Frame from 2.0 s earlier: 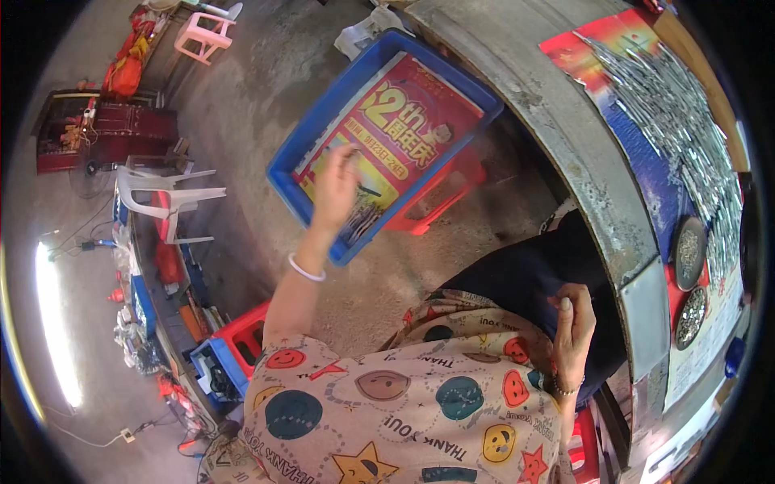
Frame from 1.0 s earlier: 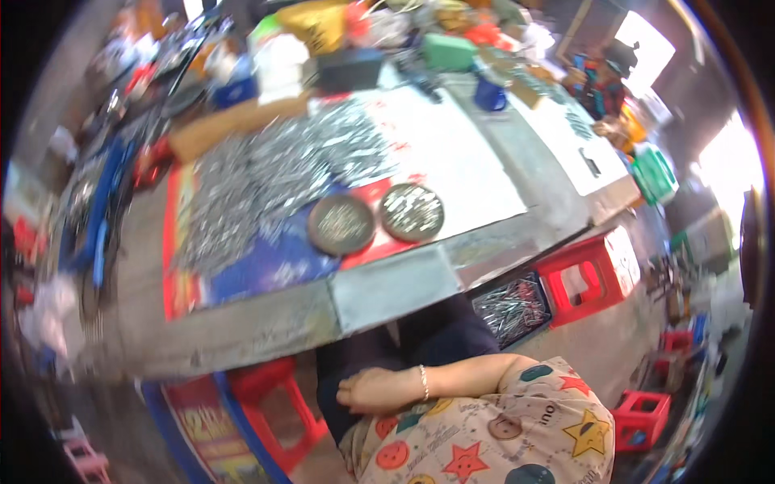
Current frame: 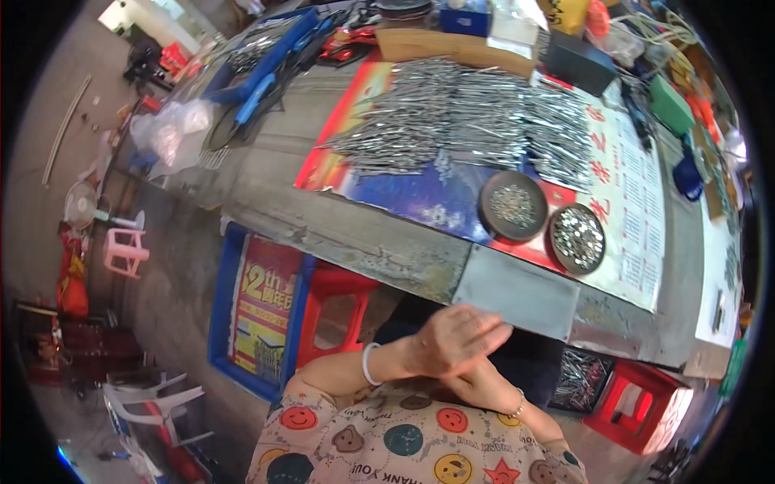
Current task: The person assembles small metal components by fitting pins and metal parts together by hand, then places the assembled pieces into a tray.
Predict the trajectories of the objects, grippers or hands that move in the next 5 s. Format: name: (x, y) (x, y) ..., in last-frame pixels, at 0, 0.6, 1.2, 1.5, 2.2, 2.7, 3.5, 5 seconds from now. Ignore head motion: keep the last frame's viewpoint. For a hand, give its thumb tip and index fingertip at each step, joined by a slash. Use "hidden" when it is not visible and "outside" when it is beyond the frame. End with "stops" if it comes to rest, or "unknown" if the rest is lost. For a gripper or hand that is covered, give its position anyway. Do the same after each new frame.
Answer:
slim metal handle piece: hidden (324, 143) (325, 165) (463, 334) (479, 328) (440, 314) (419, 331) (501, 471)
left hand: (484, 343)/(505, 325) (318, 149)/(319, 137) (317, 168)/(318, 161) (439, 322)/(437, 316) (466, 336)/(477, 321) (435, 322)/(445, 310) (420, 336)/(428, 329) (500, 467)/(507, 469)
right hand: (445, 376)/(441, 362) (452, 351)/(457, 348) (434, 363)/(438, 354) (461, 343)/(468, 317) (502, 346)/(488, 332) (450, 332)/(450, 328) (519, 228)/(524, 219) (528, 209)/(537, 210)

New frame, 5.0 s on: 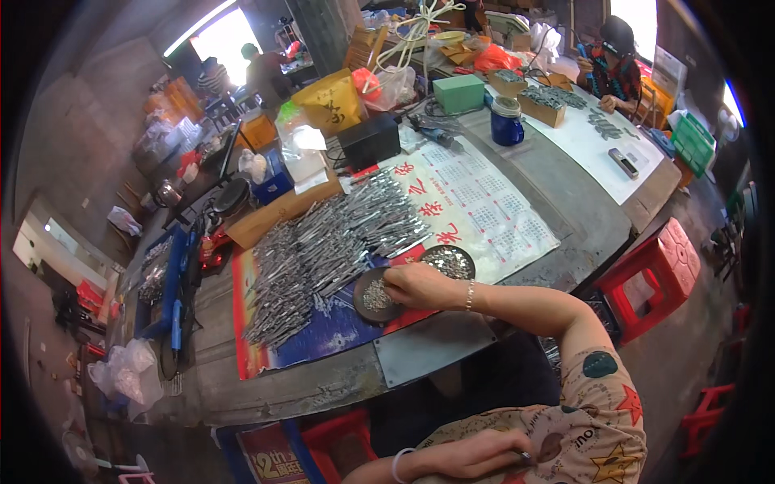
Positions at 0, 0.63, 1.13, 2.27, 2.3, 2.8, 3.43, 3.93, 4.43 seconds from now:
slim metal handle piece: (524, 457) (519, 454) (496, 440) (385, 398) (387, 397) (431, 391) (438, 397) (430, 400) (431, 391)
tiny metal spring pin: hidden hidden hidden hidden hidden (432, 379) (443, 394) (432, 397) hidden
left hand: (519, 457)/(529, 453) (517, 459)/(522, 460) (489, 444)/(501, 441) (381, 402)/(391, 398) (383, 400)/(391, 397) (424, 399)/(424, 392) (432, 404)/(425, 400) (428, 406)/(422, 401) (427, 396)/(426, 379)
right hand: (389, 292)/(397, 286) (442, 315)/(446, 310) (437, 308)/(440, 304) (383, 296)/(391, 304) (386, 302)/(393, 309) (426, 367)/(437, 369) (431, 389)/(444, 388) (434, 393)/(439, 389) (445, 399)/(442, 386)

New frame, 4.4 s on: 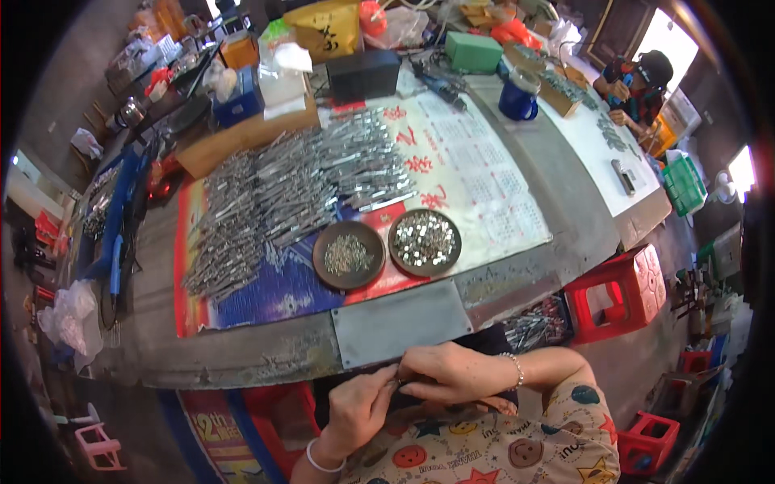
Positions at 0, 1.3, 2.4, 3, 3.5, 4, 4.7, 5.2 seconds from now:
slim metal handle piece: (397, 381) (403, 390) (411, 376) (408, 369) (408, 373) (422, 378) (399, 379) (405, 376)
left hand: (391, 385)/(394, 368) (400, 394)/(404, 384) (410, 383)/(414, 369) (405, 381)/(408, 359) (406, 384)/(409, 361) (419, 393)/(423, 373) (400, 392)/(398, 380) (411, 392)/(412, 382)
right hand: (413, 393)/(411, 377) (445, 275)/(442, 263) (427, 372)/(428, 366) (425, 375)/(424, 367) (414, 382)/(417, 376) (422, 383)/(430, 367) (406, 384)/(413, 377) (407, 387)/(415, 382)

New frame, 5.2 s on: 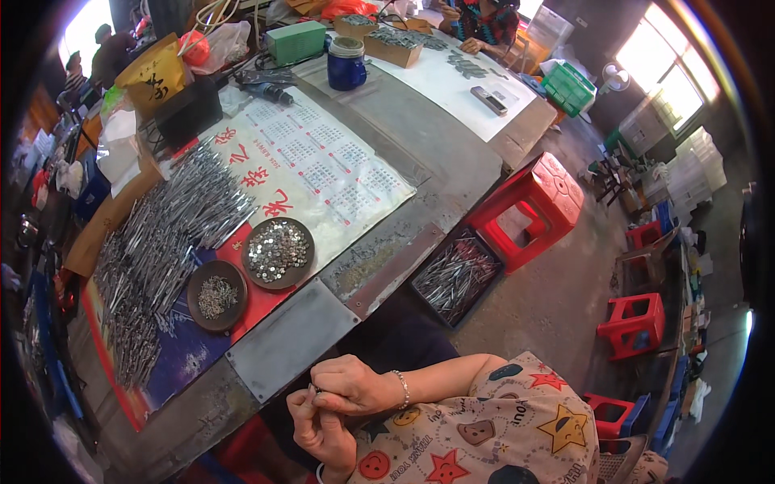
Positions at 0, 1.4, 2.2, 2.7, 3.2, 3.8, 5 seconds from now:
slim metal handle piece: (312, 391) (309, 408) (318, 393) (298, 332) (306, 306) (273, 330) (298, 358)
left hand: (329, 403)/(323, 393) (323, 415)/(310, 418) (314, 403)/(308, 389) (296, 341)/(298, 326) (295, 322)/(302, 306) (262, 348)/(273, 330) (300, 374)/(292, 349)
right hand: (316, 402)/(327, 392) (312, 390)/(323, 380) (332, 390)/(350, 381) (331, 409)/(341, 399) (332, 410)/(330, 396) (334, 407)/(322, 389) (316, 372)/(317, 364)

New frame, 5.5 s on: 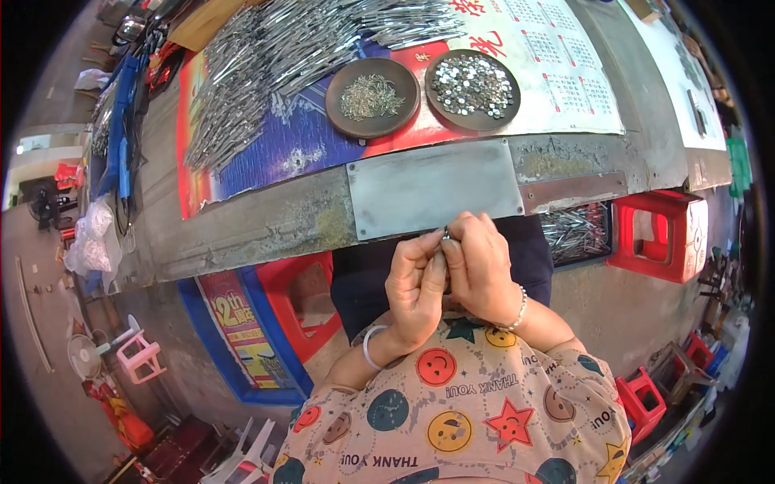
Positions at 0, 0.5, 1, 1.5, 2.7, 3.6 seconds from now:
slim metal handle piece: (444, 237) (441, 245) (447, 253) (439, 243) (425, 262) (284, 369)
left hand: (440, 257)/(436, 231) (437, 268)/(434, 245) (440, 273)/(436, 254) (436, 272)/(435, 238) (412, 286)/(404, 255) (276, 368)/(273, 362)
right hand: (441, 245)/(450, 240) (438, 251)/(447, 246) (446, 253)/(452, 249) (442, 258)/(446, 246) (437, 252)/(434, 245) (345, 331)/(354, 312)

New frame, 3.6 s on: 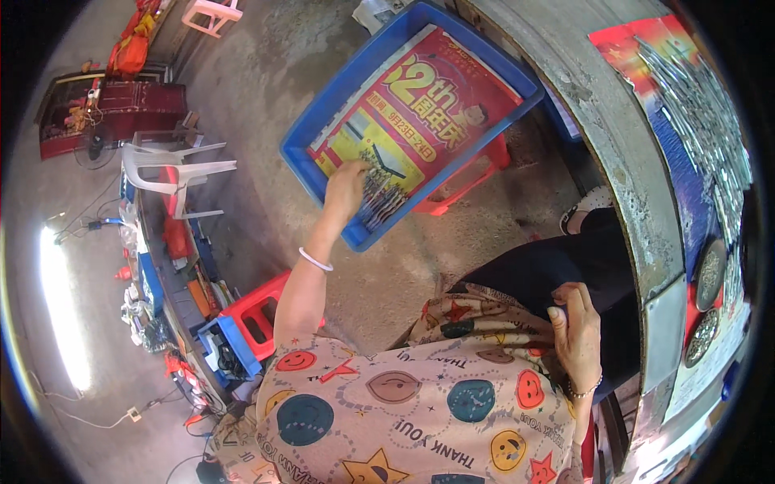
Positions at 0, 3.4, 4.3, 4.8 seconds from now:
slim metal handle piece: hidden hidden (673, 148) (685, 190)
left hand: (362, 173)/(367, 166) (621, 374)/(636, 369) (660, 141)/(662, 131) (672, 183)/(670, 181)
right hand: (553, 305)/(561, 296) (559, 331)/(570, 324) (557, 326)/(567, 320) (595, 370)/(600, 359)

